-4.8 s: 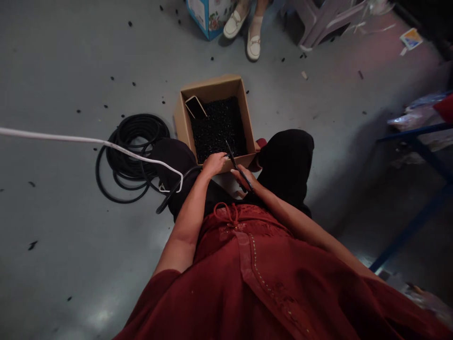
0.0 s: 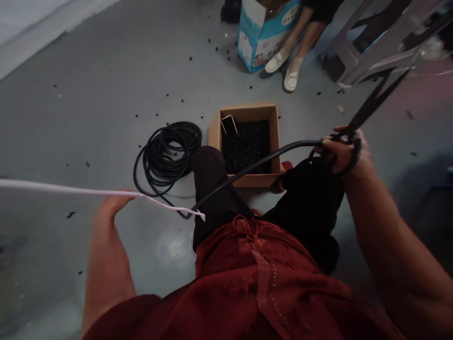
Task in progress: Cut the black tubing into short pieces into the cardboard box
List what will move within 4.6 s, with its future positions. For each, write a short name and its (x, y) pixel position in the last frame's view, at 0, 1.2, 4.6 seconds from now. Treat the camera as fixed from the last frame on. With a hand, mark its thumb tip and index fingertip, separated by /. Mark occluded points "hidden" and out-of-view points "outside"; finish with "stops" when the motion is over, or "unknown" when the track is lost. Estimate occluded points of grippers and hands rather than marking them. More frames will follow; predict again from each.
black scissors: (357, 123) (278, 164) hidden
left hand: (138, 198)/(137, 199) (258, 164)/(258, 167) (252, 176)/(253, 172)
right hand: (320, 145)/(337, 131) (264, 168)/(269, 160) unknown

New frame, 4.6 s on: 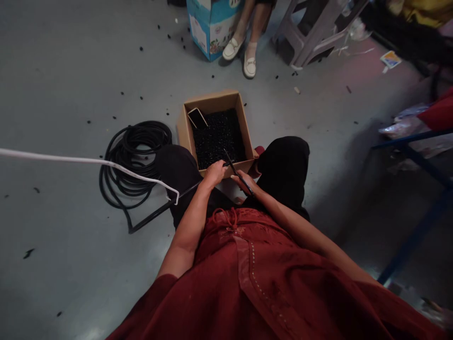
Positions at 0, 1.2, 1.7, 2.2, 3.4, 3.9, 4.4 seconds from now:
black scissors: hidden (236, 169) (243, 165) (244, 162) (236, 171) stops
left hand: (226, 167)/(226, 164) (224, 166)/(224, 166) (233, 176)/(234, 170) (229, 172)/(229, 173) (225, 162)/(227, 159) stops

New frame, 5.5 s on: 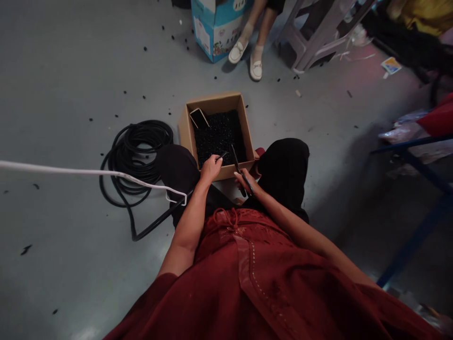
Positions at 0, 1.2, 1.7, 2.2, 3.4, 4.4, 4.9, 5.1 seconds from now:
left hand: (220, 159)/(221, 157) (225, 162)/(226, 160) (226, 166)/(230, 164) (226, 164)/(228, 164) (223, 166)/(224, 164) stops

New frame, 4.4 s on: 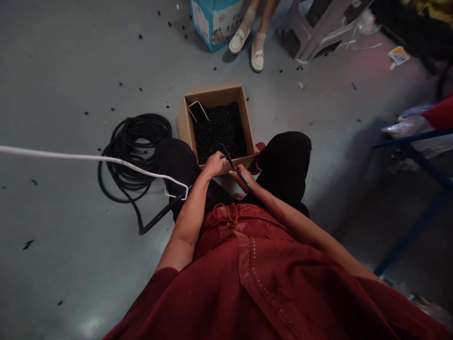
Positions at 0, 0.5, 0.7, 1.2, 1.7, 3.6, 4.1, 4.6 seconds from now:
black scissors: (234, 167) (234, 167) (234, 166) (240, 164) (241, 155) hidden hidden hidden
right hand: (230, 172)/(234, 172) (232, 172)/(234, 170) (231, 173)/(235, 171) (231, 165)/(237, 166) (231, 154)/(237, 153) unknown

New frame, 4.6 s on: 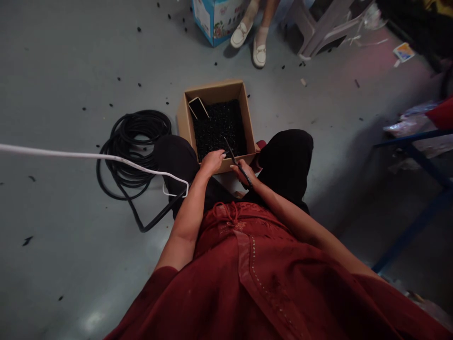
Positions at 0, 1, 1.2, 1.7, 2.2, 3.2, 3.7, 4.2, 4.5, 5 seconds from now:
black scissors: hidden (236, 165) (237, 166) (237, 166) (238, 166) (235, 166) (246, 156) (248, 130) (244, 84) (242, 84)
coiled black tubing: (136, 152) (135, 152) (136, 152) (136, 152) (136, 151) (136, 152) (133, 153) (131, 144) (135, 132) (137, 119)
left hand: (224, 155)/(226, 154) (225, 154)/(228, 153) (225, 155)/(228, 153) (226, 156)/(230, 154) (227, 156)/(230, 153) (225, 157)/(225, 162) (220, 139)/(224, 136) (208, 95)/(211, 92) (224, 96)/(225, 85) (227, 103)/(229, 97)

